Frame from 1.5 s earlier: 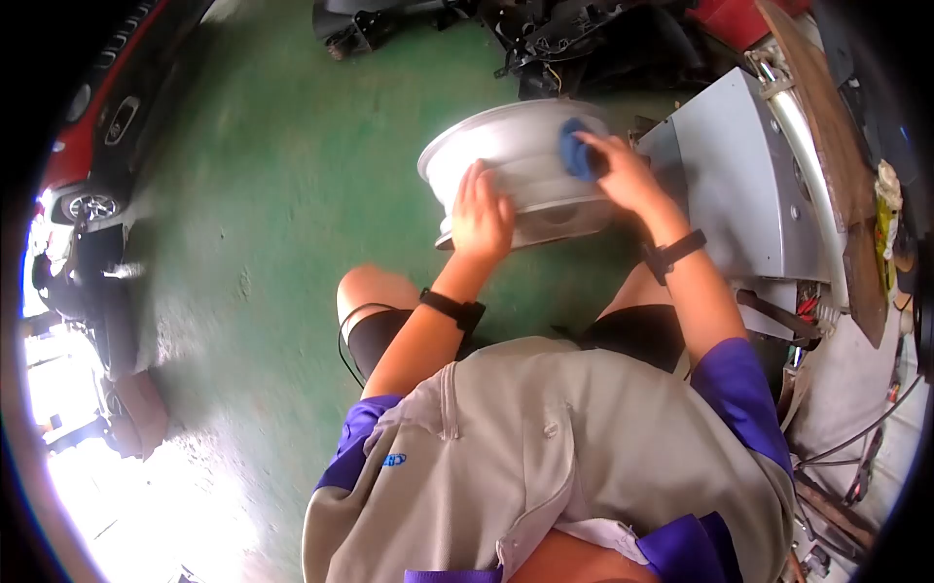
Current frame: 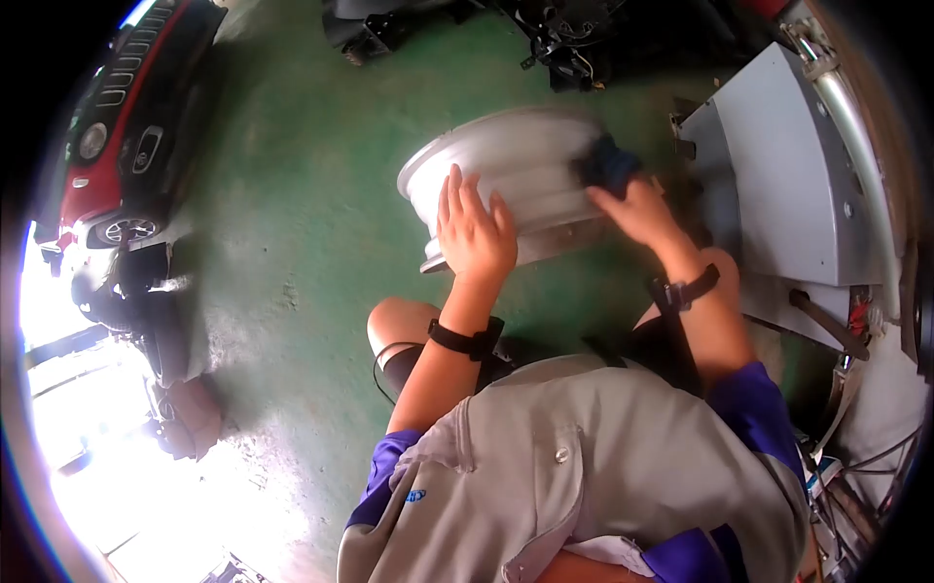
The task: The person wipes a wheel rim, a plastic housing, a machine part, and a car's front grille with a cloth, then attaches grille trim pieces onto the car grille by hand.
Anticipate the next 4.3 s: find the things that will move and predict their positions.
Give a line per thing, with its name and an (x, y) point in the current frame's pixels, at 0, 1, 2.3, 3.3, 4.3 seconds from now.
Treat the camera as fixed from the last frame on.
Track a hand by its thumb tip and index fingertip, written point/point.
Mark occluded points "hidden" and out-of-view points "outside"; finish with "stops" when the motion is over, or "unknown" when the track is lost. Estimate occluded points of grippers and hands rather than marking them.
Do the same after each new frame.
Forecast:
silver wheel rim: (508, 187) (470, 204) (472, 211) (468, 209) (460, 205)
blue cloth: (611, 166) (478, 133) (559, 212) (542, 193) (517, 187)
left hand: (490, 196)/(473, 177) (460, 203)/(423, 171) (436, 209)/(427, 196) (447, 209)/(438, 191) (438, 215)/(426, 195)
right hand: (594, 190)/(603, 168) (469, 191)/(438, 170) (570, 214)/(564, 206) (556, 198)/(548, 190) (530, 203)/(525, 174)

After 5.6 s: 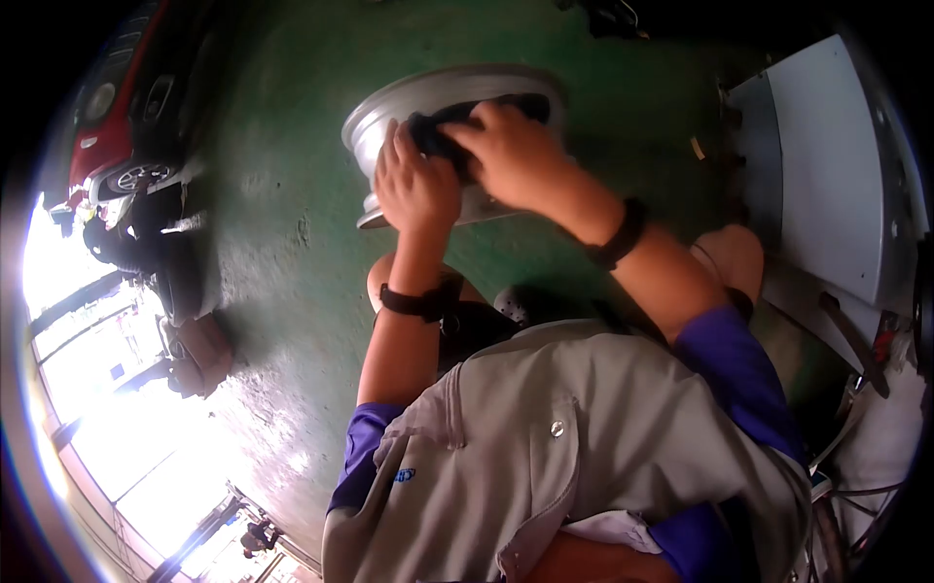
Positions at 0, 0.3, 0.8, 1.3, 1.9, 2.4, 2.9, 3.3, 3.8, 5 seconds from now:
silver wheel rim: (455, 146) (486, 136) (554, 125) (611, 122) (637, 116) (653, 117) (678, 121) stops
blue cloth: (464, 127) (549, 110) (568, 120) (631, 114) (646, 111) (598, 113) (556, 126) (568, 147) (691, 99) (633, 137)
left hand: (431, 150)/(405, 124) (542, 136)/(516, 101) (479, 157)/(462, 149) (580, 140)/(555, 113) (580, 150)/(550, 135) (589, 158)/(560, 135) (545, 141)/(539, 126) (498, 124)/(502, 113) (682, 137)/(685, 98) (603, 164)/(614, 149)
right hand: (471, 161)/(450, 133) (546, 132)/(534, 102) (583, 141)/(571, 117) (641, 133)/(634, 108) (648, 129)/(645, 107) (588, 152)/(572, 131) (543, 134)/(541, 122) (600, 142)/(610, 100) (684, 137)/(699, 102) (650, 136)/(646, 128)

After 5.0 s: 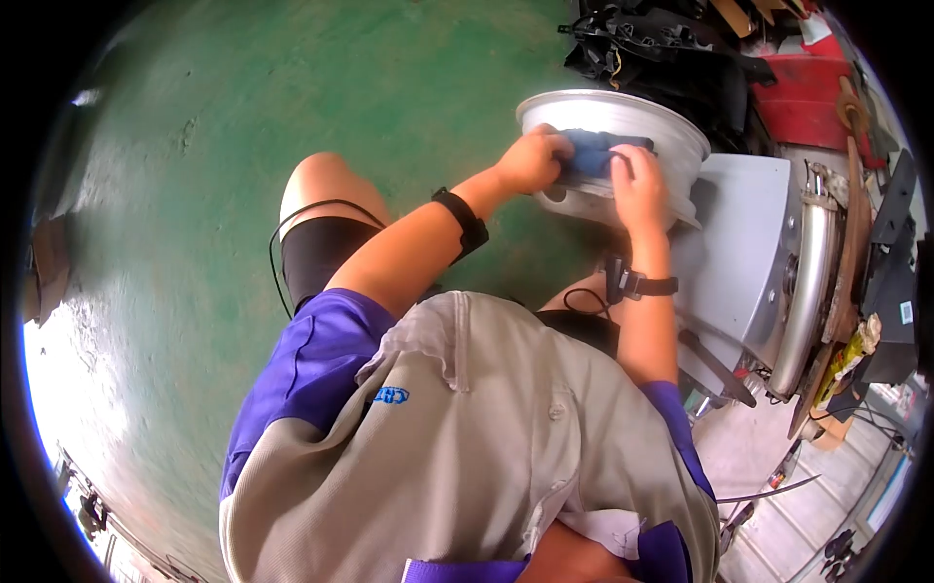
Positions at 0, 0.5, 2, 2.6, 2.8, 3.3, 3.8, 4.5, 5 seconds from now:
blue cloth: (595, 153) (590, 159) (637, 126) (633, 129) (615, 139) (751, 271) (765, 302) (773, 301) (769, 295)
left hand: (550, 164)/(566, 156) (555, 176)/(563, 168) (622, 133)/(627, 107) (615, 150)/(608, 116) (592, 150)/(581, 124) (741, 239)/(753, 223) (734, 313)/(762, 300) (752, 298)/(771, 296) (740, 303)/(761, 294)
right hand: (618, 158)/(617, 151) (599, 164)/(603, 155) (616, 157)/(648, 137) (633, 164)/(651, 148) (630, 162)/(640, 140) (778, 298)/(779, 301) (762, 311)/(764, 315) (769, 301)/(772, 306) (753, 301)/(770, 303)

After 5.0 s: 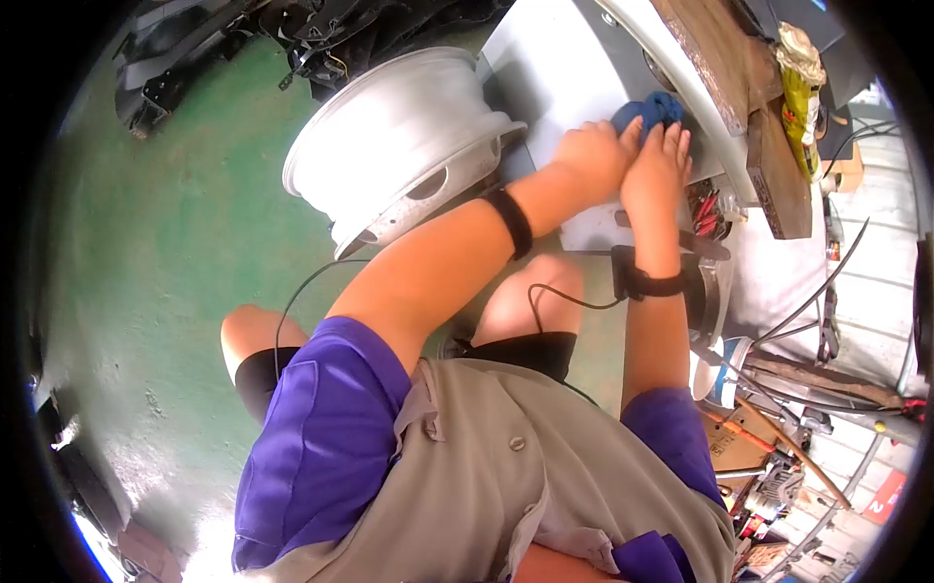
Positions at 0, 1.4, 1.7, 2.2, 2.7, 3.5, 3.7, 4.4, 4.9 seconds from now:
blue cloth: (648, 117) (598, 59) (586, 41) (615, 104) (649, 119) (669, 124) (668, 129) (631, 133) (579, 117)
left hand: (620, 157)/(638, 123) (568, 118)/(572, 67) (560, 109)/(559, 57) (583, 161)/(596, 123) (635, 147)/(658, 117) (629, 141)/(648, 121) (629, 145)/(650, 124) (586, 202)/(598, 157) (582, 176)/(579, 137)
right hand: (637, 139)/(660, 121) (588, 82)/(621, 46) (576, 56)/(609, 23) (618, 127)/(625, 96) (646, 134)/(678, 139) (646, 129)/(672, 113) (645, 145)/(673, 126) (614, 162)/(614, 131) (571, 141)/(569, 124)

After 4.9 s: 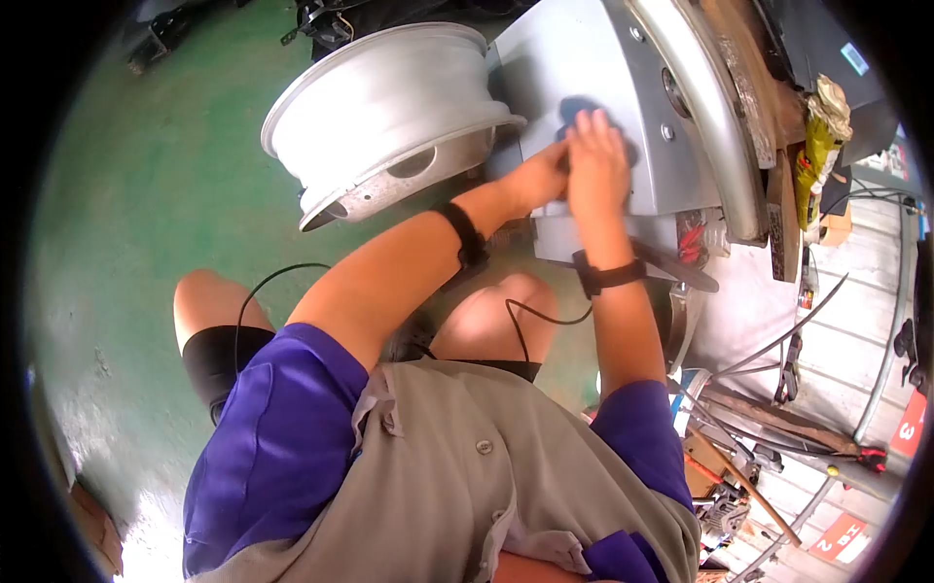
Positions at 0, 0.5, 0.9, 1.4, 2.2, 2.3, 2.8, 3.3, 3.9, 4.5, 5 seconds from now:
blue cloth: (585, 122) (559, 159) (629, 142) (607, 72) (635, 111) (628, 92) (622, 54) (621, 160) (623, 114) (640, 139) (640, 188)
left hand: (577, 183)/(580, 144) (546, 203)/(558, 181) (622, 209)/(638, 156) (600, 106)/(600, 71) (629, 150)/(648, 131) (638, 140)/(648, 118) (613, 78)/(624, 57) (601, 208)/(624, 170) (585, 154)/(600, 116) (602, 172)/(612, 150) (589, 233)/(609, 208)
right hand: (573, 145)/(573, 128) (542, 169)/(540, 165) (647, 163)/(660, 130) (610, 87)/(624, 61) (638, 186)/(660, 151) (636, 170)/(654, 136) (627, 96)/(635, 71) (636, 193)/(635, 166) (629, 126)/(625, 116) (633, 161)/(629, 152) (640, 211)/(640, 200)

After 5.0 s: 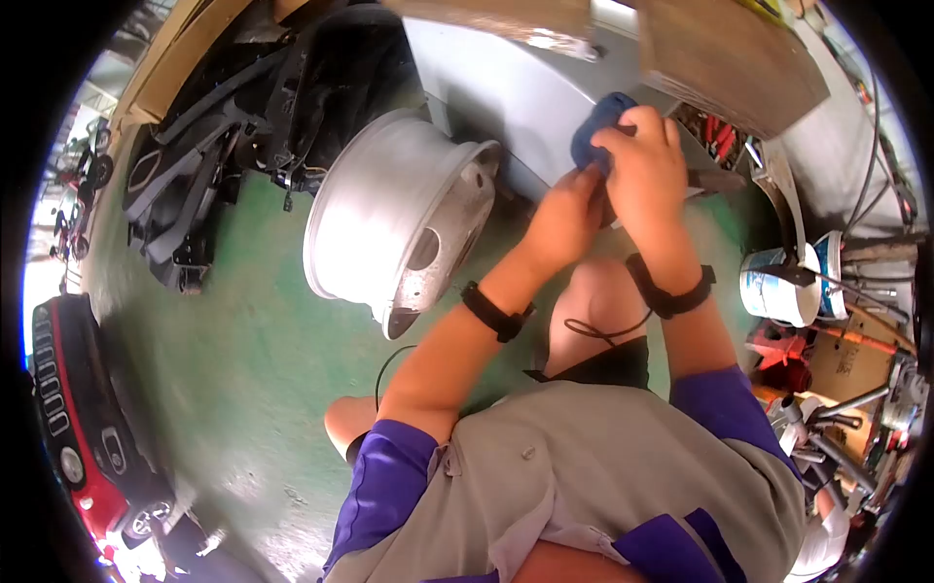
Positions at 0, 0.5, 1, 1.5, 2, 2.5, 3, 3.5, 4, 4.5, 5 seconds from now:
blue cloth: (603, 130) (523, 82) (478, 51) (498, 57) (539, 124) (400, 221) (387, 233) (359, 241) (336, 286) (319, 273) (320, 291)
left hand: (596, 204)/(597, 167) (550, 149)/(524, 100) (494, 66)/(463, 52) (540, 112)/(514, 89) (515, 179)/(519, 145) (407, 282)/(388, 242) (397, 273)/(366, 244) (371, 276)/(349, 256) (328, 306)/(312, 296) (348, 296)/(320, 285) (347, 298)/(336, 299)
right hand: (616, 153)/(605, 145) (545, 84)/(525, 77) (494, 55)/(483, 47) (500, 58)/(496, 53) (572, 126)/(545, 102) (430, 245)/(408, 203) (412, 236)/(393, 211) (369, 251)/(352, 239) (353, 287)/(328, 273) (334, 299)/(326, 285) (337, 315)/(337, 306)

